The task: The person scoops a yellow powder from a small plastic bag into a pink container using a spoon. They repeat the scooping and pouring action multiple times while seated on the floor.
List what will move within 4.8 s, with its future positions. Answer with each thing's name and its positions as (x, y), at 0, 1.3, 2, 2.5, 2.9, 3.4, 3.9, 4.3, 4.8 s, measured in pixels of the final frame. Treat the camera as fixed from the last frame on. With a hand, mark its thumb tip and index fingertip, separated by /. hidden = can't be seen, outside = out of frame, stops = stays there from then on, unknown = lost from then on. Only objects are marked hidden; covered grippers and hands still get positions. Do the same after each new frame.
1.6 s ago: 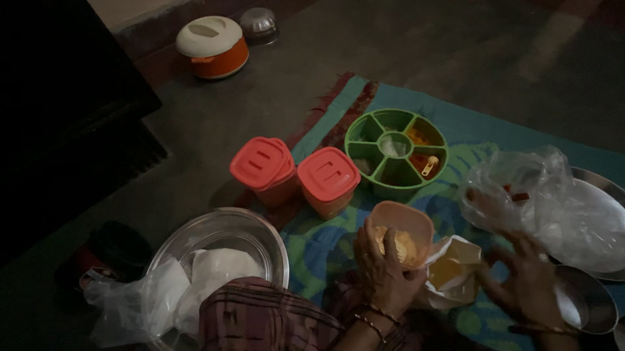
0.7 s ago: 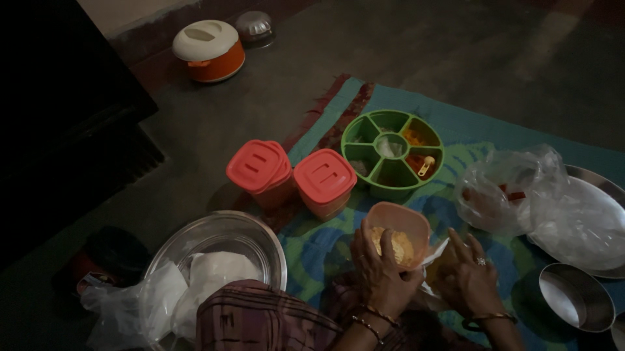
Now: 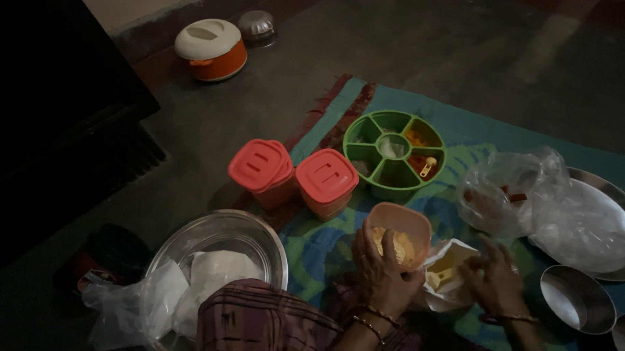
small yellow plastic spoon: (449, 273) (429, 244) (424, 242) (428, 242) (464, 237) (468, 259) (452, 260) hidden hidden
right hand: (461, 267)/(480, 238) (449, 257)/(456, 250) (443, 262)/(449, 255) (446, 256)/(452, 247) (484, 252)/(493, 248) (487, 266)/(493, 264) (459, 267)/(462, 261) (458, 273)/(459, 268) (460, 278)/(462, 278)

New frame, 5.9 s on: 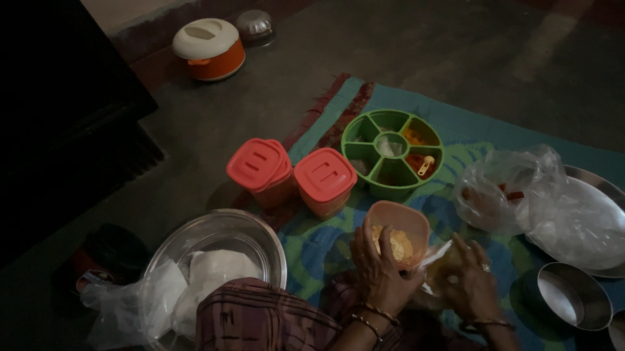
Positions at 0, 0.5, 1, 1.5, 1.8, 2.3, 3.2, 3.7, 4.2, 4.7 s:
small yellow plastic spoon: hidden (445, 274) (462, 262) (429, 242) (420, 243) (421, 240) (471, 244) (450, 264) hidden hidden
right hand: (444, 283)/(442, 277) (463, 270)/(470, 268) (485, 259)/(492, 253) (448, 248)/(453, 245) (442, 257)/(448, 250) (438, 258)/(444, 251) (499, 250)/(498, 252) (453, 268)/(463, 263) (428, 279)/(433, 267) (429, 287)/(430, 274)

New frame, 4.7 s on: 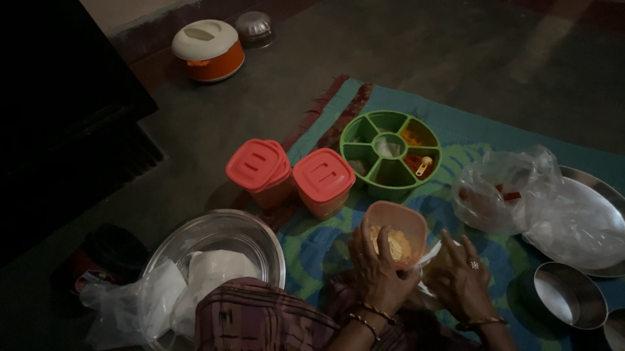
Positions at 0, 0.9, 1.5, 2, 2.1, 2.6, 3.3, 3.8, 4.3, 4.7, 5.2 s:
small yellow plastic spoon: hidden (449, 270) (430, 235) (417, 238) (414, 240) (418, 238) (473, 247) (445, 254) (442, 262) (440, 269) (437, 276)
right hand: (427, 286)/(428, 274) (471, 263)/(477, 259) (449, 243)/(453, 238) (435, 253)/(439, 247) (436, 255)/(438, 247) (438, 256)/(440, 249) (495, 253)/(498, 245) (447, 273)/(446, 266) (441, 289)/(438, 282) (432, 291)/(435, 283) (441, 270)/(445, 265)

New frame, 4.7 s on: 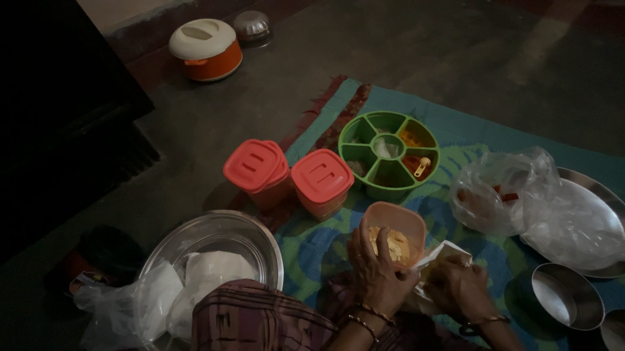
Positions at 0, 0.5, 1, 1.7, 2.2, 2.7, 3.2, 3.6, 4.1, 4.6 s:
small yellow plastic spoon: (438, 270) (435, 277) (448, 266) (432, 243) (414, 244) (414, 243) (430, 233) (471, 247) (442, 262) (441, 267)
right hand: (430, 292)/(433, 284) (439, 271)/(443, 266) (465, 258)/(470, 258) (453, 248)/(453, 251) (435, 261)/(439, 253) (433, 257)/(441, 254) (448, 249)/(454, 246) (492, 246)/(494, 240) (446, 272)/(448, 267) (426, 289)/(429, 273)

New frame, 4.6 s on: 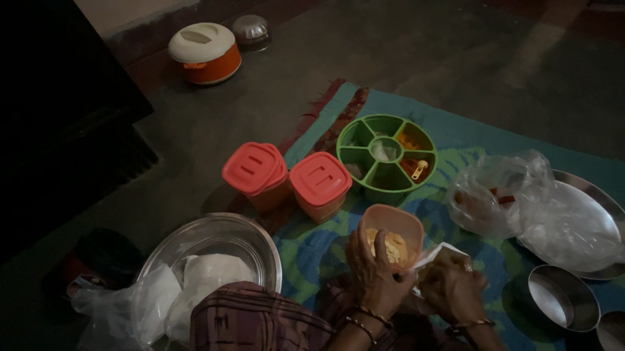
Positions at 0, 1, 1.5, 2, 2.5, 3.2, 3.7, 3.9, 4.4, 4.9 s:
small yellow plastic spoon: (440, 269) (438, 278) (443, 273) (452, 251) (418, 246) (417, 244) (423, 238) (443, 231) (455, 256) (461, 262)
right hand: (426, 291)/(428, 276) (443, 275)/(450, 272) (458, 264)/(465, 261) (475, 246)/(477, 247) (436, 256)/(440, 250) (435, 261)/(440, 255) (440, 258)/(446, 253) (460, 249)/(464, 244) (474, 264)/(481, 259) (481, 271)/(486, 266)

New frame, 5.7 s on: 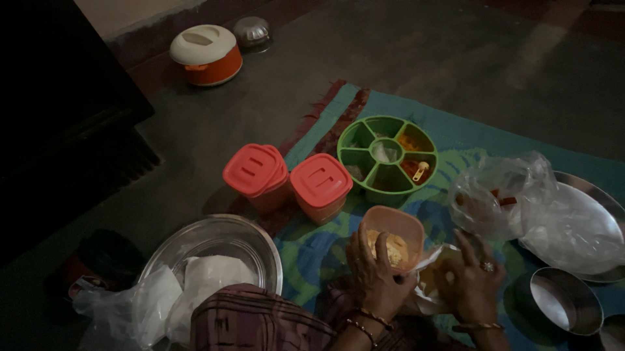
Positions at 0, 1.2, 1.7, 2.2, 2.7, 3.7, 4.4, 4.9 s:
small yellow plastic spoon: (447, 271) hidden (437, 280) (453, 265) (430, 243) (414, 245) (415, 243) (428, 237)
right hand: (438, 277)/(441, 270) (427, 291)/(428, 279) (450, 271)/(467, 243) (476, 259)/(473, 259) (453, 252)/(453, 251) (429, 261)/(435, 259) (427, 261)/(432, 260) (446, 255)/(453, 250)

